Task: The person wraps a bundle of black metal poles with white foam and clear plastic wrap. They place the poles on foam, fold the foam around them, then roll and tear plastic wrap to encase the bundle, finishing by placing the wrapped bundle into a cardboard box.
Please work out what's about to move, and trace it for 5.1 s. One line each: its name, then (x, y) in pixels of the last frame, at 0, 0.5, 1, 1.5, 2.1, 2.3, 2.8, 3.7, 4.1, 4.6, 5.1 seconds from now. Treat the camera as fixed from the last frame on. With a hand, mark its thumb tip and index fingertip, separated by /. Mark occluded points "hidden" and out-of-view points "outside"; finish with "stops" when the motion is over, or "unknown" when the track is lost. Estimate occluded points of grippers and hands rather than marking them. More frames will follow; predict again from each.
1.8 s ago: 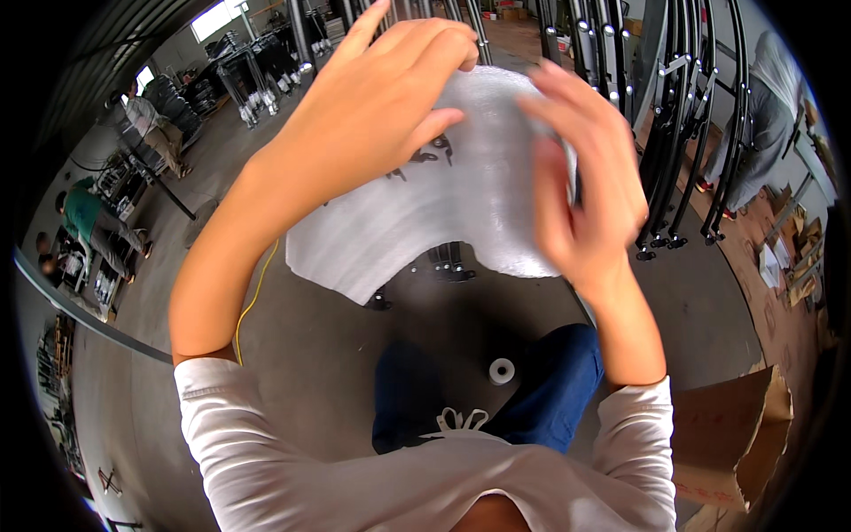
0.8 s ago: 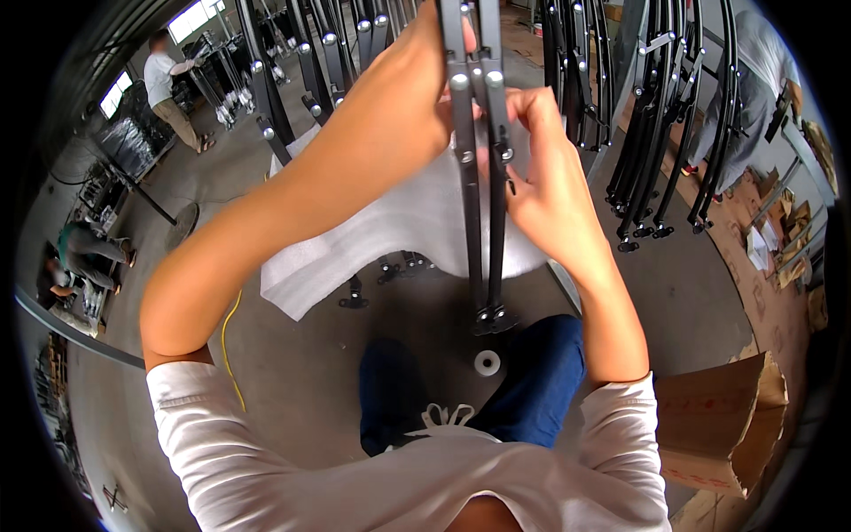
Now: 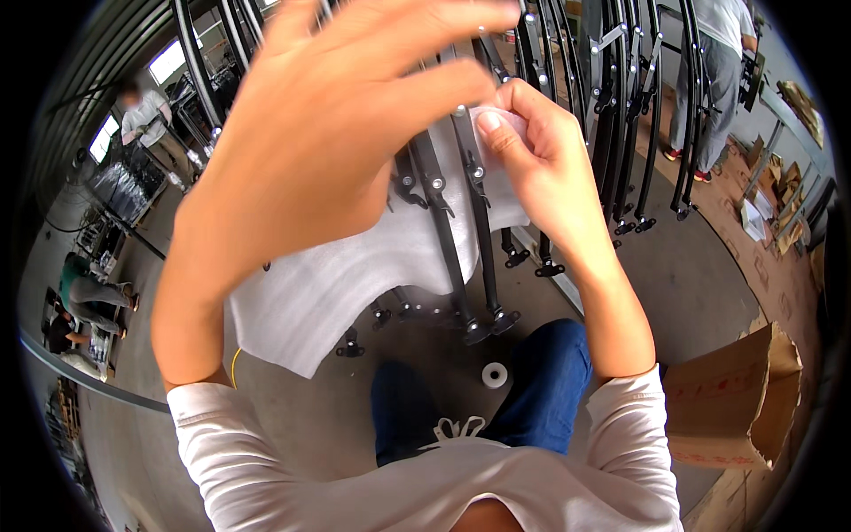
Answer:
white foam sheet: (379, 253) (356, 275) (376, 275) (381, 258) (383, 265) (369, 274) (348, 307) (336, 300) (350, 304) (355, 310) (360, 310)
bundle of black metal poles: (406, 133) (367, 182) (355, 176) (378, 165) (386, 157) (374, 160) (348, 189) (296, 150) (301, 155) (289, 154) (297, 160)
left hand: (446, 109)/(473, 58) (445, 143)/(459, 126) (497, 126)/(512, 121) (490, 115)/(540, 101) (499, 115)/(549, 99) (501, 123)/(536, 103) (404, 157)/(383, 141) (284, 314)/(239, 206) (300, 251)/(275, 182) (296, 240)/(281, 193) (321, 247)/(305, 189)
right hand: (483, 117)/(485, 125) (470, 200)/(448, 174) (523, 228)/(497, 188) (458, 235)/(475, 173) (446, 203)/(466, 162) (437, 203)/(443, 179) (422, 229)/(435, 222) (366, 197)/(395, 213) (376, 172)/(400, 195) (370, 244)/(381, 179) (356, 229)/(347, 171)

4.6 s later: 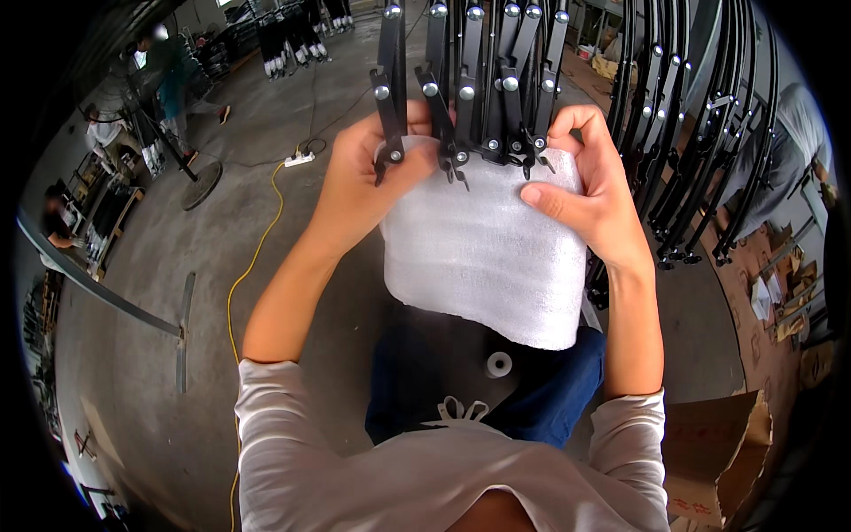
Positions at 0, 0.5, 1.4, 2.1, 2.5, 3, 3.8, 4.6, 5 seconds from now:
white foam sheet: (479, 246) (487, 247) (467, 245) (480, 218) (484, 197) (495, 193) (498, 183) (562, 179) (562, 179)
bundle of black metal poles: (472, 73) (483, 81) (478, 62) (501, 38) (501, 38) (501, 38) (501, 38) (501, 38) (511, 20)
left hand: (435, 157)/(431, 107) (467, 172)/(471, 112) (405, 168)/(422, 137) (390, 71)/(394, 78) (402, 55)/(407, 59) (414, 45)/(424, 39) (423, 55)/(424, 54) (573, 41)/(601, 9) (575, 63)/(606, 18)
right hand: (520, 186)/(550, 134) (512, 167)/(519, 114) (544, 168)/(538, 150) (560, 103)/(547, 103) (556, 52)/(546, 71) (566, 38)/(557, 66) (576, 39)/(577, 31) (676, 178)/(691, 152) (580, 190)/(628, 137)

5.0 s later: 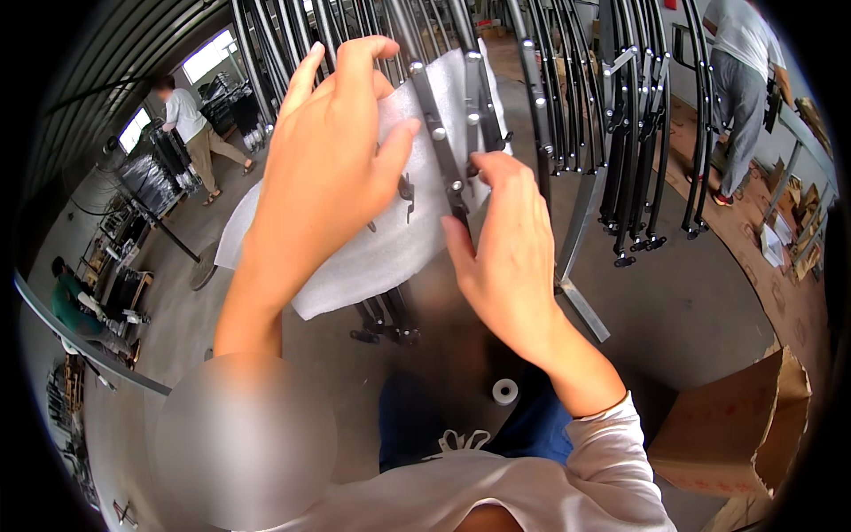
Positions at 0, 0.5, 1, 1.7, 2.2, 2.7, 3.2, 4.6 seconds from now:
white foam sheet: (379, 239) (381, 215) (374, 265) (394, 273) (390, 277) (387, 271) (388, 279) (394, 267)
bundle of black metal poles: (386, 73) (331, 92) (331, 92) (357, 109) (343, 105) (341, 115) (338, 133) (338, 133)
left hand: (390, 113)/(395, 55) (357, 200)/(364, 158) (379, 203)/(427, 207) (422, 146)/(454, 135) (402, 172)/(445, 164) (424, 184)/(451, 166) (264, 145)/(259, 104) (280, 191)/(276, 198)
right hand: (461, 220)/(481, 154) (497, 177)/(501, 125) (438, 264)/(439, 175) (457, 237)/(476, 225) (458, 246)/(474, 241) (468, 236)/(484, 231) (453, 175)/(477, 179) (405, 135)/(435, 145)

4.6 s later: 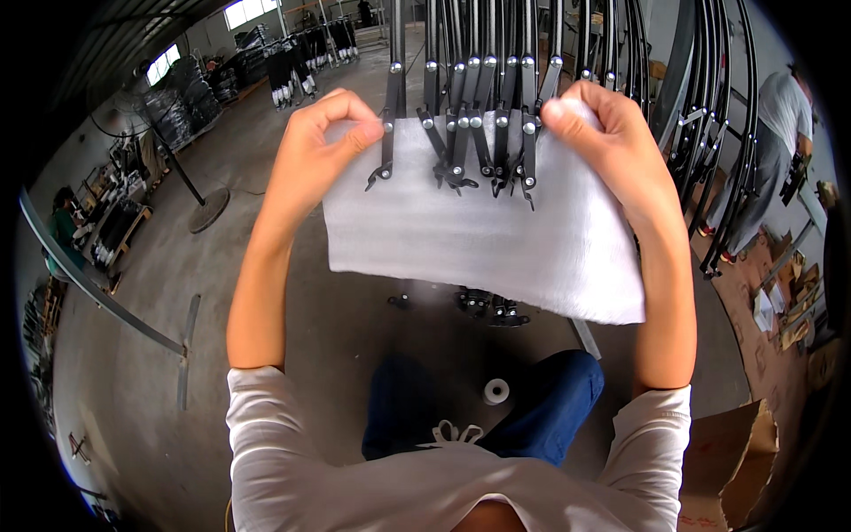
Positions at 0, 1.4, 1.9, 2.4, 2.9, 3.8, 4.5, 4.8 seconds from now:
white foam sheet: (485, 233) (516, 224) (534, 222) (501, 229) (499, 226) (495, 224) (480, 221) (475, 218)
bundle of black metal poles: (472, 86) (472, 86) (491, 19) (479, 24) (491, 26) (484, 140) (473, 136) (470, 134)
left hand: (378, 126)/(368, 134) (502, 23)/(546, 7) (597, 118)/(628, 140) (573, 120)/(602, 135) (590, 134)/(604, 136) (579, 134)/(621, 144) (567, 133)/(602, 129) (562, 125)/(613, 133)
right hand: (541, 113)/(558, 132) (571, 146)/(595, 127) (591, 199)/(610, 188) (568, 205)/(583, 186) (570, 205)/(587, 174) (618, 111)/(605, 126) (599, 106)/(610, 106) (601, 91)/(614, 101)

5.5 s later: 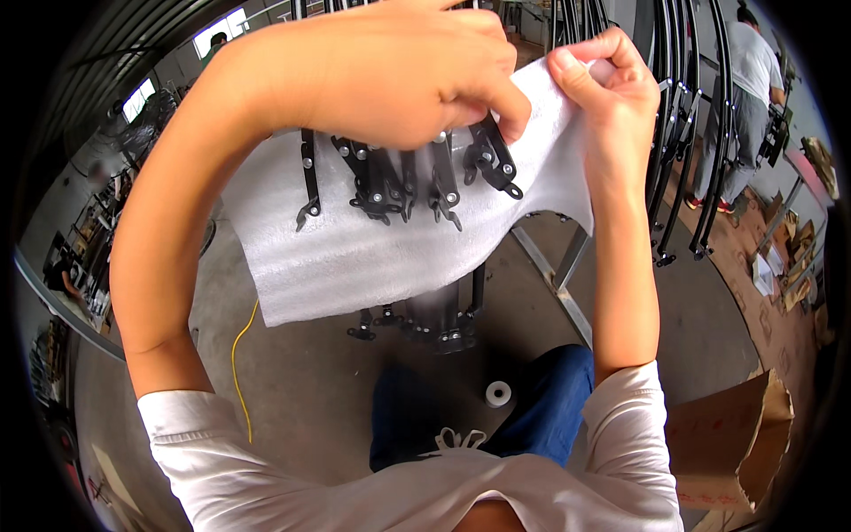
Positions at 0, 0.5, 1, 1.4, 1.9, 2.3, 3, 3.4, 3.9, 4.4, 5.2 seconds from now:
white foam sheet: (406, 239) (413, 229) (371, 239) (360, 237) (353, 226) (372, 217) (412, 246) (424, 244) (432, 254) (480, 251) (491, 208)
bundle of black metal poles: (399, 146) (378, 143) (366, 151) (382, 87) (382, 87) (382, 87) (417, 85) (423, 81) (443, 94) (467, 88) (468, 65)
left hand: (449, 126)/(504, 116) (443, 130)/(499, 119) (430, 132)/(473, 125) (286, 89)/(317, 24) (299, 118)/(297, 135) (299, 104)/(305, 120) (347, 109)/(360, 127) (345, 94)/(370, 98) (341, 117)/(363, 117) (367, 101)/(409, 83) (519, 121)/(430, 30)
right hand: (553, 56)/(565, 57) (494, 136)/(489, 120) (468, 96)/(467, 105) (469, 61)/(457, 82) (492, 72)/(482, 91) (480, 81)/(470, 97) outside outside/(352, 0) (507, 41)/(451, 53) (487, 115)/(498, 69) (505, 120)/(515, 101)

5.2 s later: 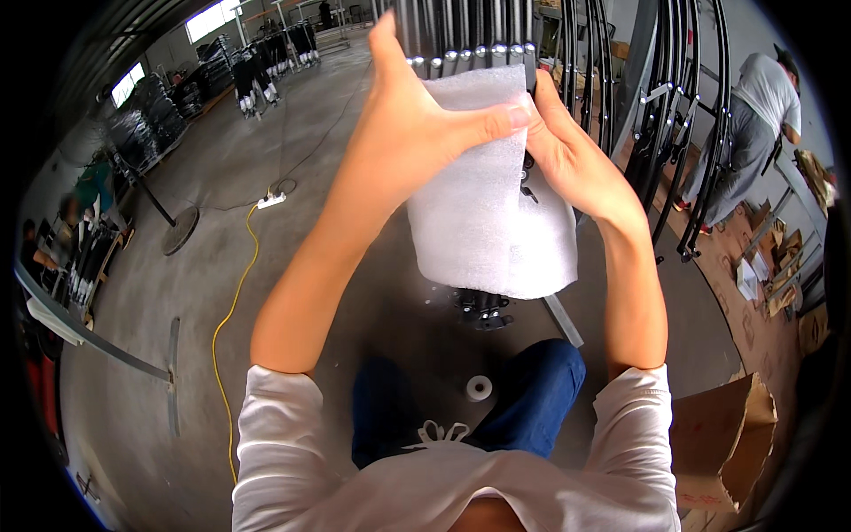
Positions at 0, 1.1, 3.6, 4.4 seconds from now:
white foam sheet: (485, 199) (558, 229) hidden (472, 280)
bundle of black metal poles: (472, 53) (471, 39) hidden (305, 70)
white foam strip: hidden hidden (704, 451) (779, 425)
left hand: (521, 113)/(434, 15) (530, 148)/(486, 17) unknown
right hand: (506, 111)/(515, 94) (608, 158)/(610, 144) (714, 468)/(711, 470) (784, 437)/(782, 433)

